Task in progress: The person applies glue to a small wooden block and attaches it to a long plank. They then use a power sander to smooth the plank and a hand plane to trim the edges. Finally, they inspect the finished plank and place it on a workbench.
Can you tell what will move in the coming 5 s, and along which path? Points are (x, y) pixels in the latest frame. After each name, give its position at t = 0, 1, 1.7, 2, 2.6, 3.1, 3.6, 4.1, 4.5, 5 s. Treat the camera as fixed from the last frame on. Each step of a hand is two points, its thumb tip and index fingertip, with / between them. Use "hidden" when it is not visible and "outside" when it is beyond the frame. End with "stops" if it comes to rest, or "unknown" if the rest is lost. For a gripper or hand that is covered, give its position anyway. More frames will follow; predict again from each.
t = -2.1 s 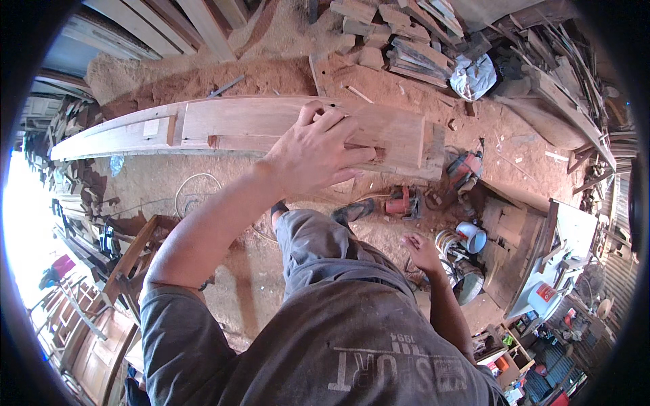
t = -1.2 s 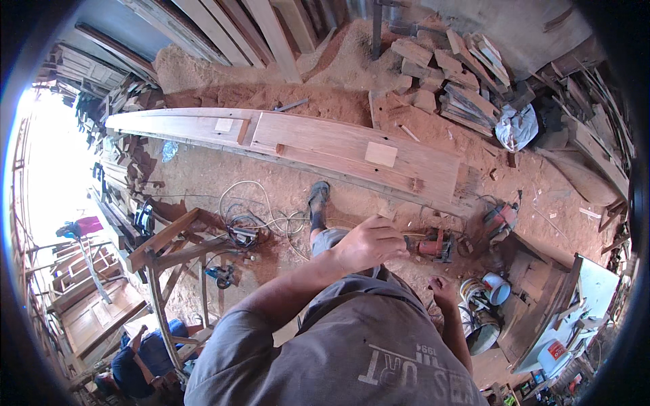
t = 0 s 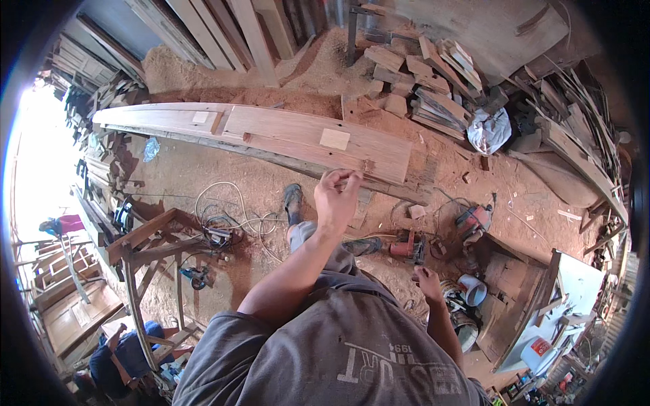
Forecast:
red circular saw: (409, 248) (409, 248) (409, 248) (409, 248) (409, 248) (412, 250) (417, 275) (417, 275) (417, 275) hidden
black plug with cord: hidden hidden (495, 194) (495, 194) (495, 194) (495, 194) (495, 194) (495, 193) (514, 198) (453, 236)
left hand: (354, 175)/(350, 175) (374, 193)/(371, 156) (381, 220)/(399, 197) (418, 183)/(417, 173) (431, 193)/(432, 163) (418, 193)/(426, 162) (411, 186)/(417, 155) (410, 199)/(412, 166) (423, 219)/(421, 184) (433, 276)/(432, 242)
right hand: (417, 269)/(415, 271) (406, 273)/(401, 275) (366, 286)/(364, 287) (369, 301)/(361, 300) (411, 265)/(409, 265) (417, 266)/(411, 265) (449, 259)/(447, 264) (489, 220)/(485, 218) (496, 219)/(493, 214) (463, 243)/(454, 233)

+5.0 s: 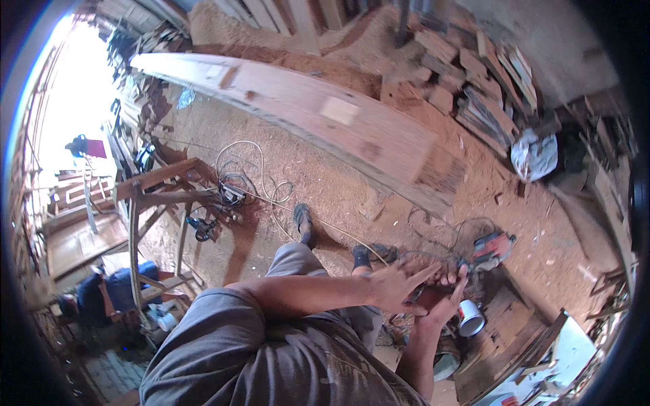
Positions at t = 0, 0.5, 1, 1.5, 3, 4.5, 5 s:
black plug with cord: (462, 266) (414, 258) (257, 204) (238, 219) (224, 190) hidden hidden
white power strip: (232, 193) (232, 193) (232, 193) (232, 193) (230, 185) (238, 170) (238, 170)
left hand: (422, 307)/(434, 268) (279, 247)/(279, 234) (231, 210)/(241, 204) (230, 216)/(232, 218) (213, 191)/(214, 189) (231, 194)/(232, 196) (302, 227)/(305, 221)
right hand: (468, 280)/(463, 265) (405, 246)/(414, 244) (240, 210)/(248, 206) (243, 195)/(249, 185) (223, 186)/(229, 180) (286, 219)/(298, 224) (376, 287)/(376, 286)

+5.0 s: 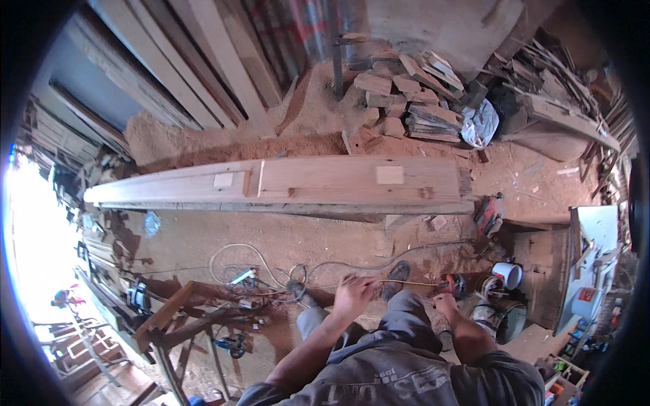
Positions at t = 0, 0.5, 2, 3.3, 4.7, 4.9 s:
red electric planer: (490, 215) (490, 215) (502, 207) (510, 178) (445, 175) (493, 178)
left hand: (376, 285)/(374, 279) (523, 340)/(556, 339) (433, 170)/(425, 166) (458, 123)/(439, 134) (362, 128)/(361, 147) (417, 134)/(413, 149)
right hand: (434, 300)/(432, 299) (443, 309)/(441, 307) (506, 219)/(502, 219) (534, 224)/(527, 201) (496, 189)/(482, 179) (533, 193)/(512, 180)

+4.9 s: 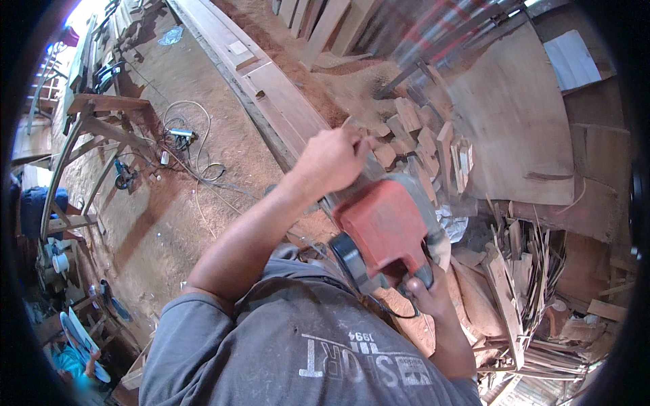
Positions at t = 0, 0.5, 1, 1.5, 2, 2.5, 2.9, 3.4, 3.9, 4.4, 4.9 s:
red electric planer: (384, 225) (324, 137) (375, 223) (424, 299) (371, 215) (356, 185) (323, 135) (355, 190) (423, 304) (379, 321) (356, 321)
left hand: (368, 141)/(357, 151) (309, 62)/(299, 78) (361, 137)/(348, 152) (427, 242)/(413, 244) (358, 128)/(348, 144) (339, 100)/(331, 120) (308, 58)/(303, 77) (338, 101)/(331, 120) (435, 248)/(427, 243) (339, 221)/(341, 188) (326, 222)/(335, 189)
right hand: (407, 281)/(405, 260) (349, 181)/(353, 189) (399, 281)/(401, 263) (443, 350)/(441, 321) (393, 275)/(395, 258) (380, 245)/(382, 230) (346, 180)/(351, 188) (378, 242)/(381, 234) (418, 353)/(431, 330) (381, 337)/(398, 325) (355, 324)/(364, 322)

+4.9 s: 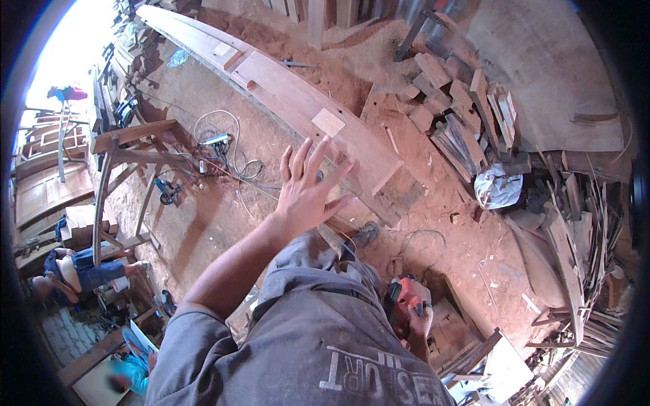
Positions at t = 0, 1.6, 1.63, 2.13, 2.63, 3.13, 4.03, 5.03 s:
long wooden plank: (252, 71) (252, 71) (252, 71) (252, 71) (252, 71) (252, 71) (252, 71) (214, 82)
red electric planer: (410, 302) (415, 280) (413, 281) (399, 276) (412, 230) (413, 227) (363, 246) hidden
left hand: (349, 200)/(350, 162) (372, 199)/(347, 169) (371, 197)/(348, 166) (358, 200)/(346, 165) (349, 200)/(330, 165) (357, 209)/(334, 172) (310, 223)/(307, 217) (282, 211)/(298, 197)
right hand: (409, 306)/(420, 303) (408, 286)/(422, 281) (407, 286)/(421, 282) (393, 277)/(400, 281) (413, 226)/(419, 227) (411, 236)/(414, 236) (400, 163)/(418, 150) (323, 206)/(335, 136)

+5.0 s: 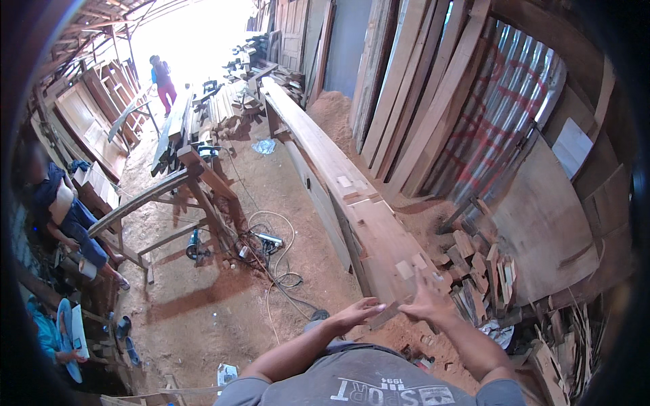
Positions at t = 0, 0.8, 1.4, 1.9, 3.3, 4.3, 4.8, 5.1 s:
long wooden plank: (350, 198) (256, 221) (228, 232) (224, 238) (235, 168) (160, 236) (142, 284) (151, 287)
small pale wooden block: (404, 269) (260, 314) (231, 314) (225, 317) (221, 266) (176, 369) outside outside
left hand: (378, 304)/(377, 303) (236, 353)/(256, 345) (224, 354)/(227, 354) (219, 344)/(220, 355) outside outside outside outside
right hand: (402, 310)/(423, 268) (288, 335)/(290, 318) (278, 264)/(280, 266) (292, 216)/(295, 222) (250, 159)/(244, 173) (159, 216)/(160, 239) (143, 276)/(154, 293) (144, 287)/(156, 302)

